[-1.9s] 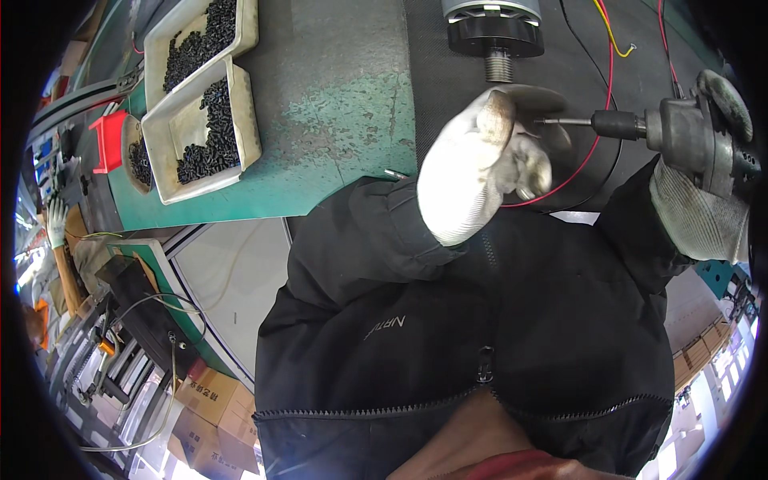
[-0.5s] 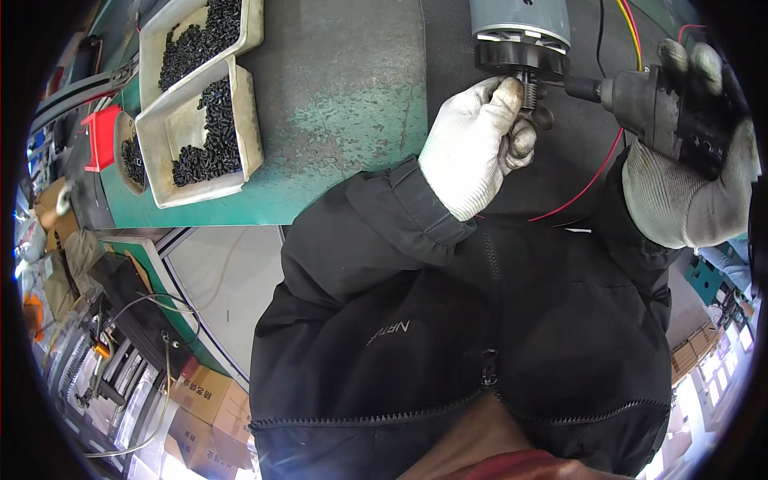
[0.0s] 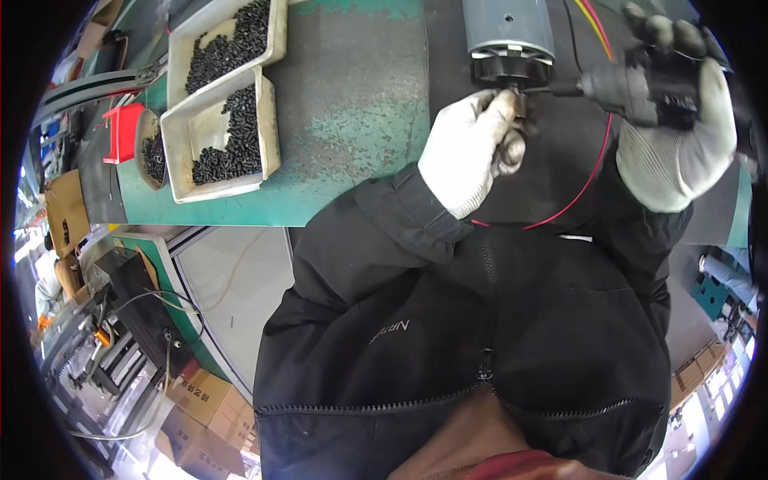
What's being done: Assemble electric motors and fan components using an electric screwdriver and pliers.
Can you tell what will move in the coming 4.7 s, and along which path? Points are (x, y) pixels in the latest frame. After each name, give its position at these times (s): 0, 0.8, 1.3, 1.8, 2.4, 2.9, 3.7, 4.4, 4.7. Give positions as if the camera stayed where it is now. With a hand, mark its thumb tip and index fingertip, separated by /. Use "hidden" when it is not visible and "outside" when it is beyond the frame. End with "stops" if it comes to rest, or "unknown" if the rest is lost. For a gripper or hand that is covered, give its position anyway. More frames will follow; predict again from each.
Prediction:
electric screwdriver: (648, 91) (714, 99) hidden hidden hidden hidden hidden hidden hidden
blue-handled pliers: hidden (685, 152) (691, 153) (644, 91) (642, 79) (640, 67) (642, 76) (620, 63) outside
grey cylindrical motor with fan: (508, 24) outside outside outside outside outside outside outside outside
left hand: (510, 90)/(527, 108) (158, 154)/(153, 163) (158, 111)/(151, 117) (437, 11)/outside (506, 25)/(499, 9) (511, 15)/(498, 4) (520, 18)/(506, 9) (527, 6)/(517, 2) outside

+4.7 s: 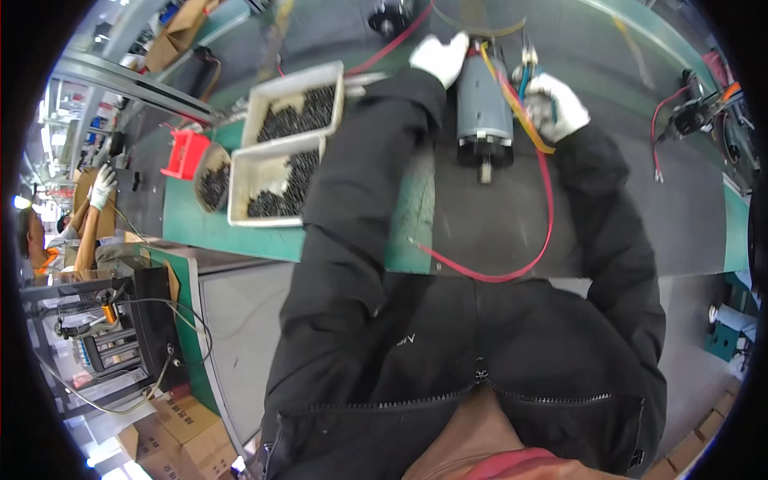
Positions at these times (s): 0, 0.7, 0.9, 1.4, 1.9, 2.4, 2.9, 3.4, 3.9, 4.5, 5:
electric screwdriver: (694, 115) (694, 115) (694, 115) (694, 115) (694, 115) (694, 115) (694, 115) (694, 115) (694, 115) (694, 115) (698, 133)
blue-handled pliers: (527, 70) (606, 115) (600, 125) (608, 140) (603, 156) stops
grey cylindrical motor with fan: (484, 102) (514, 119) (520, 137) (532, 193) (572, 115) (592, 33) (604, 36) stops
grey cylindrical motor with fan: (391, 12) (391, 12) (391, 12) (391, 12) (391, 12) (391, 12) (391, 12) (442, 27) (491, 94) (484, 96) (484, 96)
left hand: (462, 35)/(438, 38) (532, 183)/(515, 62) (528, 194)/(525, 103) (524, 267)/(531, 163) (563, 141)/(535, 70) (527, 213)/(537, 207) (472, 127)/(470, 124) (429, 66)/(409, 59) (354, 162)/(345, 149) (272, 109)/(270, 104) (283, 99)/(282, 88)
right hand: (535, 82)/(524, 75) (651, 143)/(601, 77) (640, 136)/(587, 73) (607, 150)/(608, 120) (531, 167)/(523, 150) (592, 21)/(610, 30) (416, 21)/(413, 28) (460, 58)/(459, 73) (508, 161)/(494, 166) (705, 152)/(729, 168) (678, 130)/(679, 105)

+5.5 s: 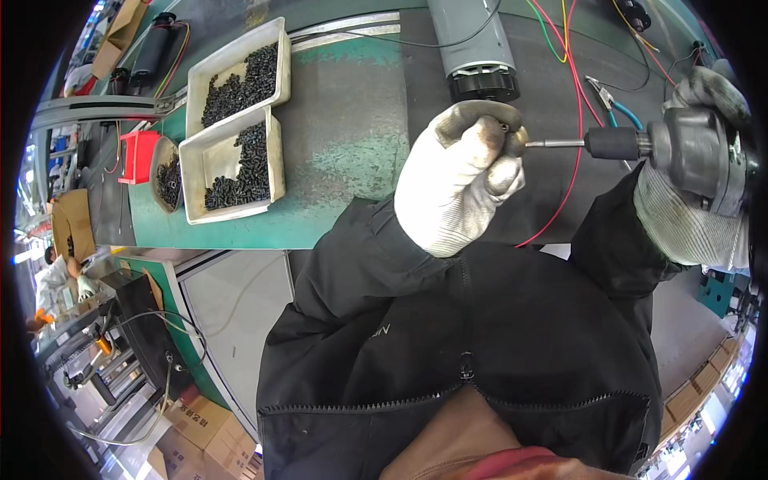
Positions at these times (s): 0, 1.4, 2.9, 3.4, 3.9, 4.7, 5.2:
electric screwdriver: (696, 150) (566, 113) (527, 55) (576, 43) (655, 132) (645, 139) (637, 164)
grey cylindrical motor with fan: (470, 34) (470, 34) (484, 57) (494, 38) (483, 34) stops
left hand: (479, 132)/(511, 112) (499, 128)/(514, 133) (479, 118)/(496, 122) (501, 123)/(505, 127) (232, 141)/(225, 145) (234, 147)/(226, 153) (438, 168)/(447, 119)

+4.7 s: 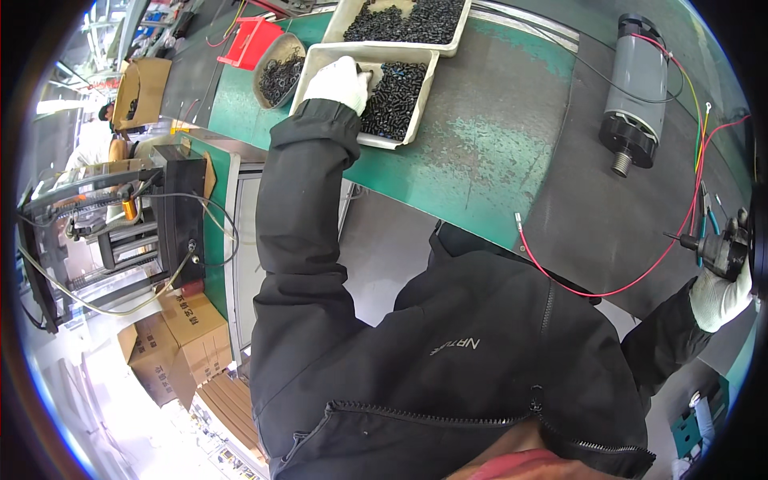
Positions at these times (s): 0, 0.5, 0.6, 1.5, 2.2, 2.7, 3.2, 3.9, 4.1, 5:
electric screwdriver: (724, 252) (726, 269) (728, 274) (710, 251) (706, 187) (702, 174) hidden hidden hidden hidden
blue-handled pliers: (708, 211) (708, 211) (708, 211) (708, 211) (708, 211) (708, 211) (708, 211) (731, 225) (731, 226) (738, 243)
grey cylindrical motor with fan: (636, 91) (636, 91) (636, 91) (636, 91) (634, 110) (636, 109) (640, 93) stops
left hand: (364, 72)/(351, 74) (597, 190)/(610, 152) (615, 208)/(627, 175) (623, 219)/(624, 206) (618, 155)/(633, 166) (623, 157)/(631, 169) (607, 177)/(599, 153) (283, 56)/(276, 53) (286, 56)/(277, 54) (261, 62)/(265, 51)

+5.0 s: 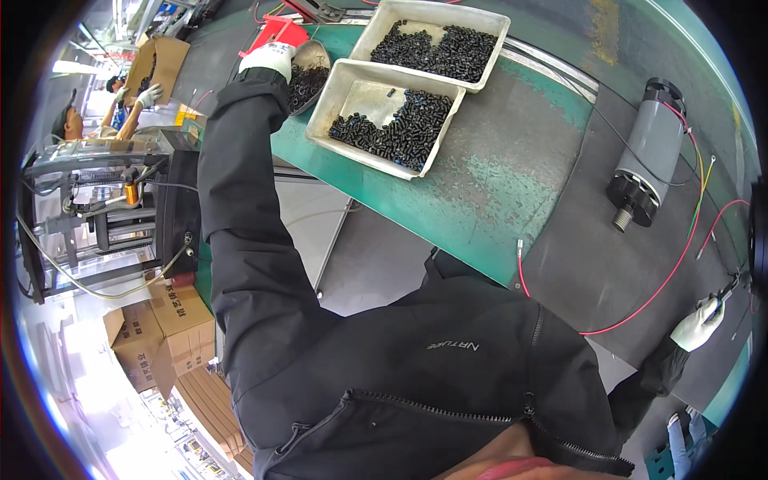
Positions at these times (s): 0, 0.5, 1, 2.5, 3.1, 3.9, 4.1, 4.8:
blue-handled pliers: (724, 294) (713, 294) (692, 294) (745, 302) (743, 311) (718, 271) stops
grey cylindrical motor with fan: (649, 150) (649, 150) (649, 150) (690, 213) (669, 266) (697, 253) (696, 163) (729, 130)
left hand: (284, 64)/(289, 54) (412, 89)/(418, 88) (646, 250)/(634, 232) (684, 296)/(738, 162) (648, 347)/(713, 277) (713, 294)/(736, 235) (653, 221)/(648, 188) (629, 289)/(633, 279)
right hand: (714, 301)/(717, 294) (702, 302)/(717, 283) (690, 304)/(703, 248) (712, 306)/(725, 250) (727, 340)/(742, 264) (674, 249)/(678, 205) (708, 164)/(698, 156) outside

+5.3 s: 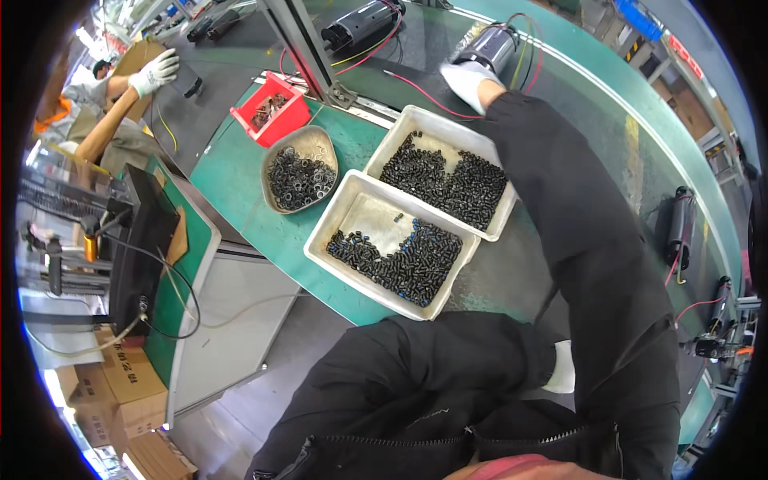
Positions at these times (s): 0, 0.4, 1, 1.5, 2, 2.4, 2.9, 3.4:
electric screwdriver: (710, 348) (710, 348) (710, 348) (710, 348) (713, 341) (678, 406) (650, 397) (656, 360)
grey cylindrical motor with fan: (490, 52) (619, 177) (633, 270) (623, 293) (623, 293) (623, 293) (623, 293) (614, 306)
left hand: (593, 376)/(606, 372) (598, 359)/(594, 346) (577, 408)/(577, 389) (445, 136)/(432, 121) (567, 289)/(574, 256) (612, 367)/(618, 359) (599, 377)/(593, 378) (584, 332)/(590, 340)
right hand: (460, 63)/(468, 69) (631, 232)/(642, 240) (617, 328)/(618, 338) (639, 382)/(644, 357) (695, 344)/(703, 322) (695, 433)/(700, 403) (683, 416)/(691, 397) (680, 371)/(687, 342)

